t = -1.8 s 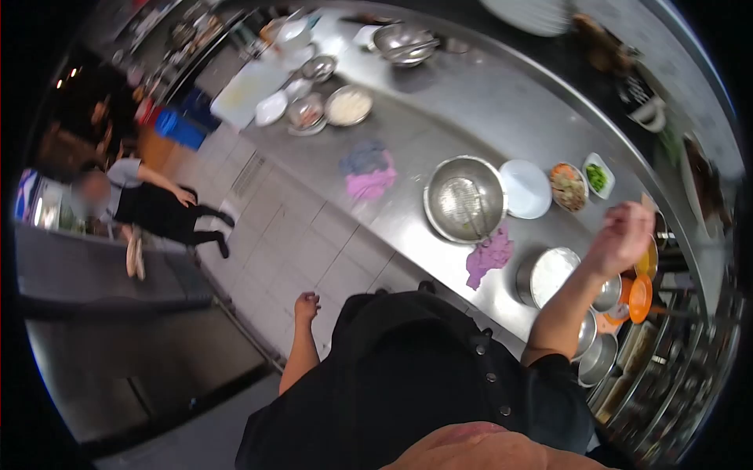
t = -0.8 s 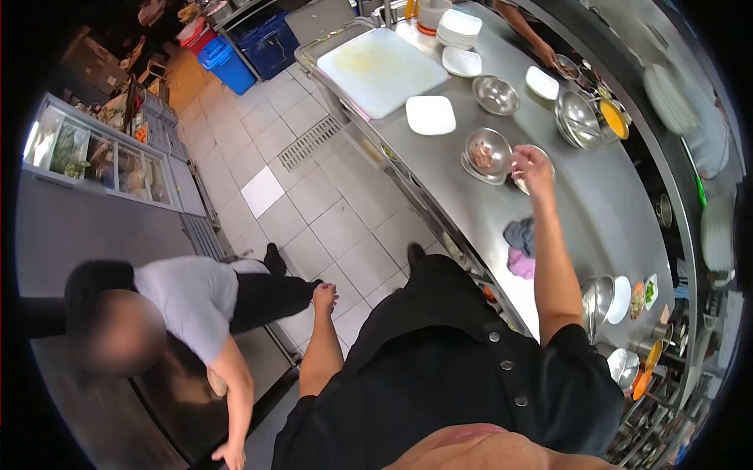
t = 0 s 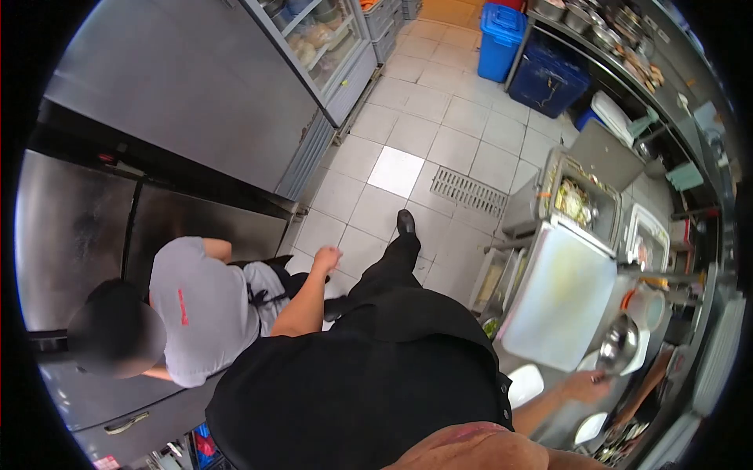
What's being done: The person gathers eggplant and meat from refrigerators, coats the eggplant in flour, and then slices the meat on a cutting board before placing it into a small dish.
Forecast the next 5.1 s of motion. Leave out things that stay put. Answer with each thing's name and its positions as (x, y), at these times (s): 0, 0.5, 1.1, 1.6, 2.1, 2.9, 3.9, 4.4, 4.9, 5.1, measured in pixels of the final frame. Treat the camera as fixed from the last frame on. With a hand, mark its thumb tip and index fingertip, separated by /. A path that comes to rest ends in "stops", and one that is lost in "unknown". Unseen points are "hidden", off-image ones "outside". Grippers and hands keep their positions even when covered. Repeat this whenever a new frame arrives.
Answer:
small steel mixing bowl: (618, 345) (526, 116) (428, 36) (337, 38) (281, 44) (303, 52) outside outside stops
glass refrigerator door: (320, 47) (320, 47) outside outside outside outside stops
left hand: (339, 247)/(337, 250) (260, 5)/(245, 9) outside/(239, 7) (327, 33)/(325, 44) (279, 55)/(263, 55) (307, 54)/(300, 64) outside/(303, 7) outside/(297, 6) outside outside
right hand: (602, 365)/(600, 370) (525, 131)/(530, 130) (442, 31)/(443, 33) (347, 25)/(348, 27) (339, 14)/(334, 9) outside outside outside outside outside

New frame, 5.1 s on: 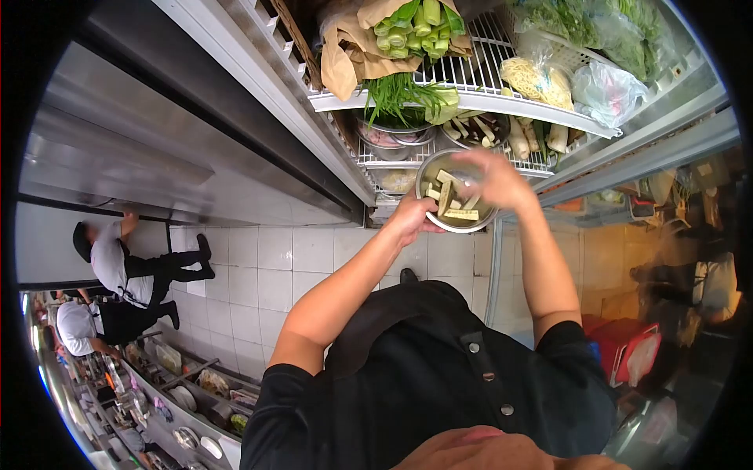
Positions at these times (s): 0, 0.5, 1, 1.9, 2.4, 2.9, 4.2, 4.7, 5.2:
small steel mixing bowl: (455, 192) (457, 190) (457, 187) (442, 200) (440, 192) (444, 197) (250, 352) (224, 389) (202, 403)
left hand: (438, 203)/(440, 185) (438, 200)/(437, 182) (439, 197)/(437, 181) (418, 213)/(420, 197) (419, 205)/(422, 193) (424, 209)/(425, 193) (252, 371)/(244, 352) (230, 405)/(226, 393) (208, 415)/(207, 410)
right hand: (464, 178)/(460, 143) (469, 137)/(466, 107) (481, 114)/(489, 107) (470, 124)/(464, 107) (483, 108)/(492, 96) (460, 174)/(464, 167) (376, 303)/(382, 313) (320, 312)/(326, 320) (237, 304)/(243, 309)

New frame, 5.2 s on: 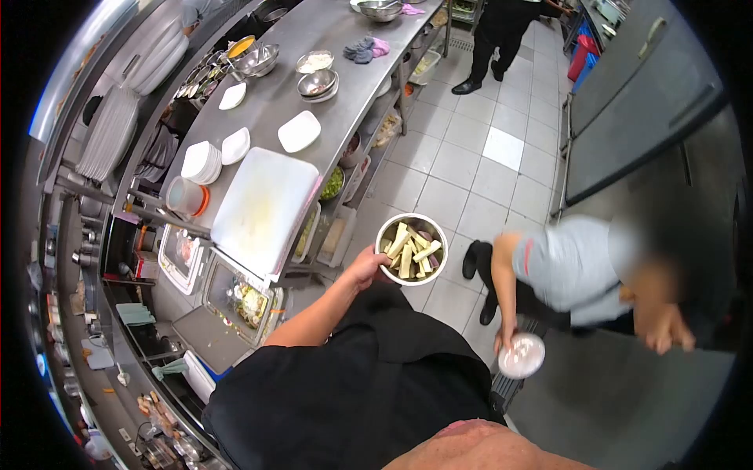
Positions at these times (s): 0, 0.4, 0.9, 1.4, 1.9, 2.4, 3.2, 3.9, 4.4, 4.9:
small steel mixing bowl: (412, 249) (425, 139) (463, 71) (473, 63) (511, 115) (538, 232) (588, 355) hidden hidden hidden
solid grey refrigerator door: (618, 405) (618, 405) (618, 405) (618, 405) (618, 405) (623, 419) (691, 371) (692, 171) (681, 160) (678, 168)
left hand: (390, 257)/(393, 242) (407, 138)/(410, 134) (448, 70)/(451, 72) (461, 65)/(468, 68) (492, 109)/(502, 114) (525, 230)/(530, 231) (564, 363)/(576, 358) (548, 328)/(562, 313) (528, 302)/(545, 286) (525, 293)/(542, 296)
right hand: (506, 326)/(499, 333) (497, 270)/(491, 277) (528, 187)/(525, 191) (557, 223)/(562, 232) (613, 452)/(597, 458) outside (506, 469)/outside unknown

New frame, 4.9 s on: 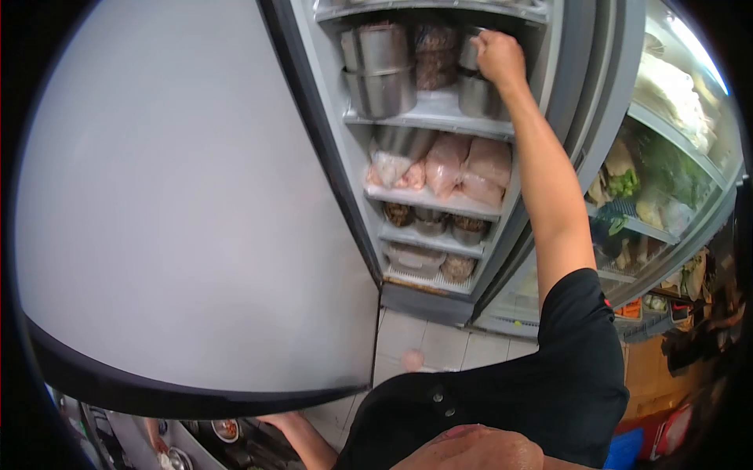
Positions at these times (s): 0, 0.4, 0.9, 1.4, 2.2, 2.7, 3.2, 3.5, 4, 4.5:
small steel mixing bowl: hidden hidden hidden hidden hidden hidden hidden (222, 396) (224, 392) (234, 379)
solid grey refrigerator door: (194, 217) hidden hidden hidden hidden hidden (276, 277) (276, 246) (266, 246) (279, 242)
small steel canister: (475, 51) (499, 67) (499, 67) (499, 67) (499, 67) (499, 67) hidden hidden hidden hidden
right hand: (473, 36)/(480, 40) (443, 106)/(449, 100) (405, 136)/(417, 123) (401, 224)/(404, 205) (423, 216)/(426, 214) (425, 205)/(428, 198) (423, 205)/(424, 198) (424, 200)/(426, 192) (425, 201)/(422, 192) (420, 247)/(425, 250)

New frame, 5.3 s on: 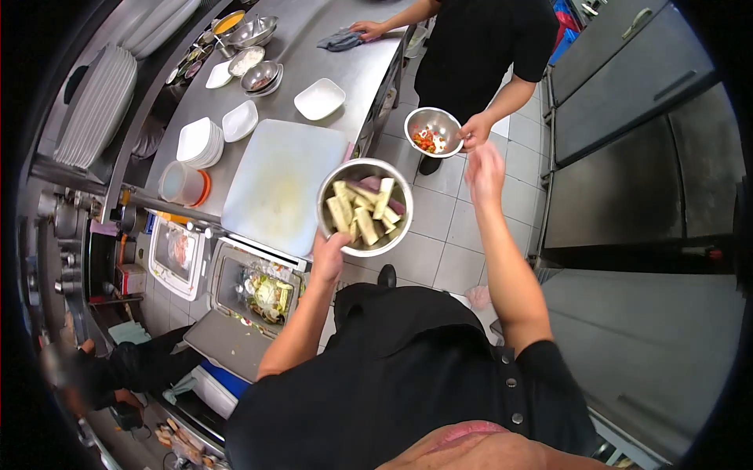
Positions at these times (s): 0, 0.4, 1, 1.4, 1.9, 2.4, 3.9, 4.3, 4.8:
small steel mixing bowl: (365, 207) (354, 207) (558, 178) (579, 150) (558, 66) (514, 13) outside stops
left hand: (347, 232)/(344, 206) (338, 229)/(337, 208) (549, 164)/(544, 162) (509, 145)/(496, 140) (464, 199)/(462, 212) (485, 139)/(485, 145) outside outside outside
right hand: (478, 148)/(474, 155) (450, 113)/(451, 120) (574, 187)/(570, 183) (592, 158)/(588, 154) (571, 73)/(567, 71) (527, 16)/(525, 17) outside outside outside

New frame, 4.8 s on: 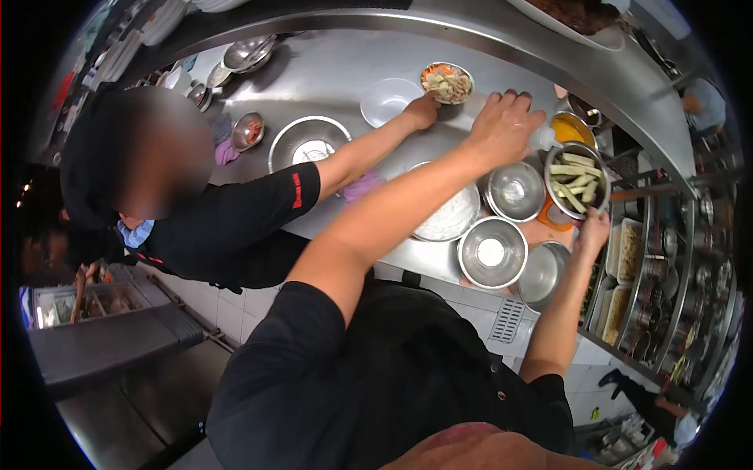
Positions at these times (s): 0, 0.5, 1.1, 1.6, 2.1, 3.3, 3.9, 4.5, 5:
small steel mixing bowl: (576, 180) (515, 167) (503, 178) (496, 169) (473, 180) (378, 202) (383, 183) (400, 175) (388, 153)
translucent squeeze bottle: (538, 135) (475, 78) (478, 102) (454, 105) (418, 119) (414, 126) (414, 126) (414, 126) hidden
left hand: (528, 142)/(534, 121) (511, 131)/(511, 122) (485, 131)/(485, 120) (458, 122)/(470, 101) (417, 126)/(406, 108) (348, 202)/(352, 191) (355, 186)/(355, 181) (375, 173)/(374, 172) (362, 159)/(363, 154)
right hand: (589, 202)/(589, 199) (533, 187)/(532, 183) (517, 183)/(517, 182) (514, 188)/(514, 189) (494, 198)/(493, 194) (444, 193)/(447, 182) (445, 170)/(455, 157) (409, 167)/(407, 145) (388, 160)/(397, 130)

